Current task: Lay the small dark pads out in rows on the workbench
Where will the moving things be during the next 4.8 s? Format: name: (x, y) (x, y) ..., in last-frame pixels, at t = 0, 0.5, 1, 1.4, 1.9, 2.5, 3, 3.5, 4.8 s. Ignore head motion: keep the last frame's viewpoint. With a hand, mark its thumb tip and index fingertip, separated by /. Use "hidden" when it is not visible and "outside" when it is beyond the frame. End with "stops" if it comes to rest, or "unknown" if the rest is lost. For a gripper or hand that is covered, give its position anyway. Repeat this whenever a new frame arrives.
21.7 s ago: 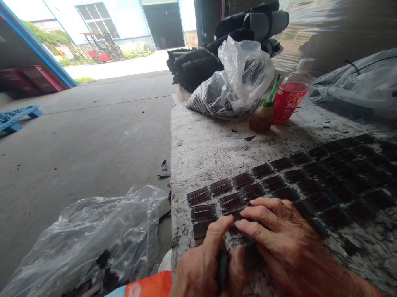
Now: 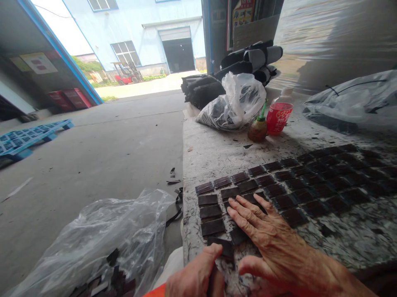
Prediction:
right hand: (238, 269)/(227, 214) (245, 261)/(240, 205) (251, 255)/(248, 202) (259, 288)/(247, 226) (258, 266)/(243, 239) (252, 268)/(240, 239) (256, 269)/(240, 240) (251, 270)/(238, 239) (261, 248)/(254, 236)

